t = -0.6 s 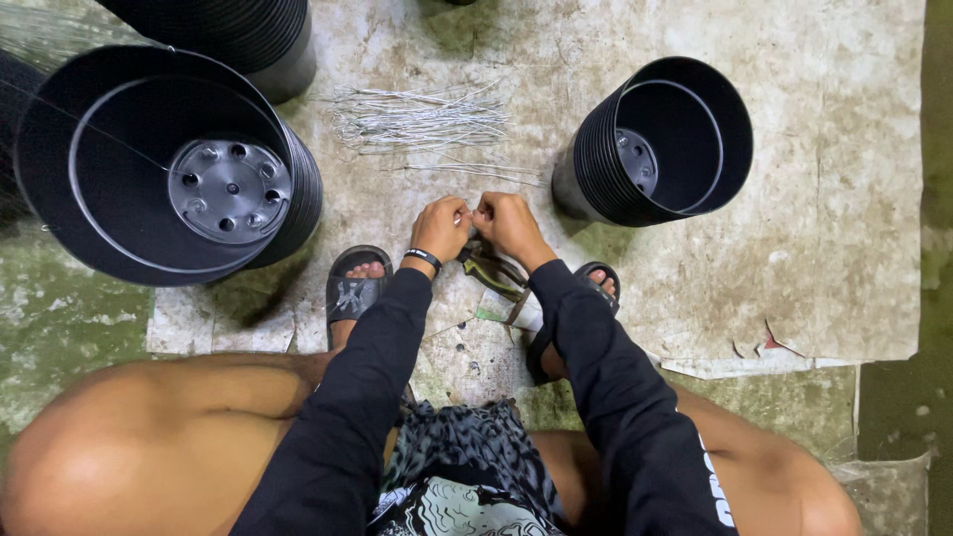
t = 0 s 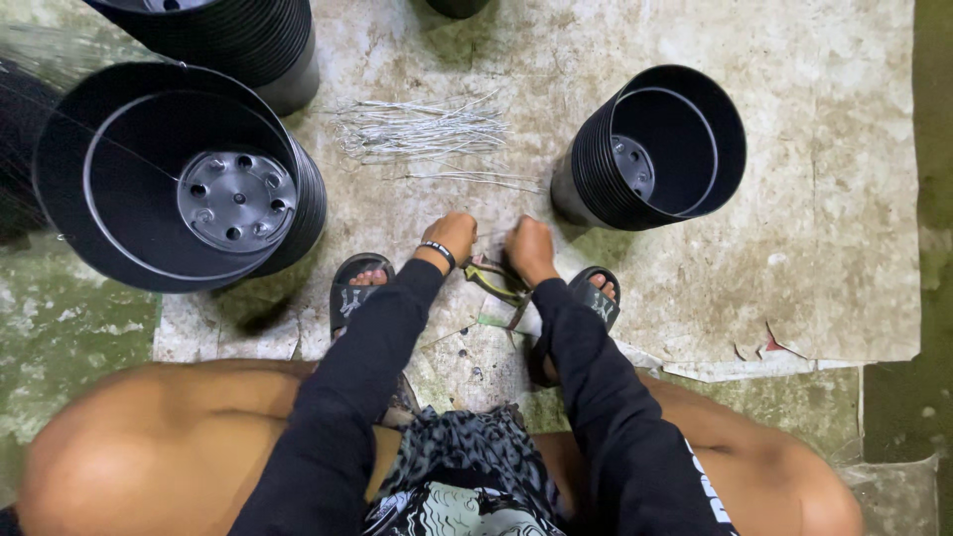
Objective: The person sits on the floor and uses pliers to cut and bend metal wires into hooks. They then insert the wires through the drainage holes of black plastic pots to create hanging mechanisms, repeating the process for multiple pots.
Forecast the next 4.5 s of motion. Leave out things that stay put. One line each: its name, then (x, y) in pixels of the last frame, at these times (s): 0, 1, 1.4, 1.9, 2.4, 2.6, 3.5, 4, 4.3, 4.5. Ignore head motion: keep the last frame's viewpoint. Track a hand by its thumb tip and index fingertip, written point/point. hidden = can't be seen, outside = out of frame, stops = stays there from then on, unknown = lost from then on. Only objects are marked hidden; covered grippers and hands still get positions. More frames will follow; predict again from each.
thin wire hanger with hook: (491, 243) (480, 177) (478, 166) (462, 179) (464, 179) (469, 180) (465, 170) (472, 181) stops
left hand: (477, 232)/(474, 231) (456, 115)/(458, 71) (473, 149)/(471, 144) (460, 158)/(447, 151) (463, 161)/(454, 157) (469, 167)/(460, 163) (458, 159)/(449, 152) (470, 182)/(462, 176) (467, 189)/(459, 179) (473, 184)/(467, 168)
right hand: (506, 220)/(515, 222) (471, 149)/(463, 145) (483, 170)/(475, 159) (471, 182)/(462, 175) (483, 182)/(471, 176) (482, 194)/(470, 180) (498, 174)/(501, 172) (481, 166)/(483, 167) (488, 172)/(493, 178) (483, 169)/(482, 176)

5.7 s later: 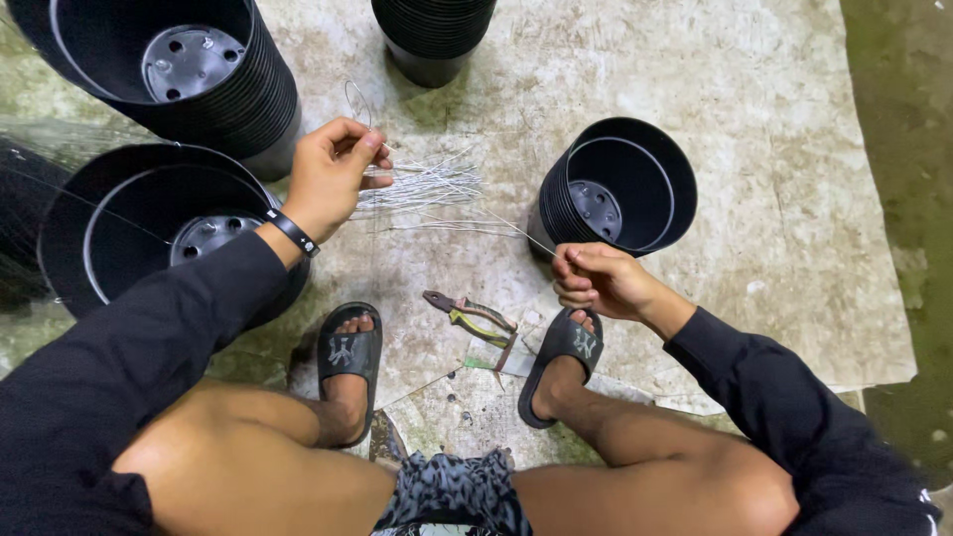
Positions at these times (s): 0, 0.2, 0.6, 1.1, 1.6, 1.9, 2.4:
thin wire hanger with hook: (395, 171) (393, 183) (396, 175) (392, 178) (395, 162) (395, 169) (525, 123)
left hand: (376, 140)/(380, 145) (374, 145)/(379, 153) (375, 128)/(376, 136) (368, 124)/(369, 130) (381, 118)/(382, 113) (402, 134)/(404, 120) (531, 64)/(540, 48)
right hand: (573, 251)/(573, 275) (564, 280)/(572, 296) (549, 282)/(560, 288) (569, 291)/(548, 266) (540, 296)/(529, 283) (536, 301)/(531, 288) (563, 302)/(558, 312)

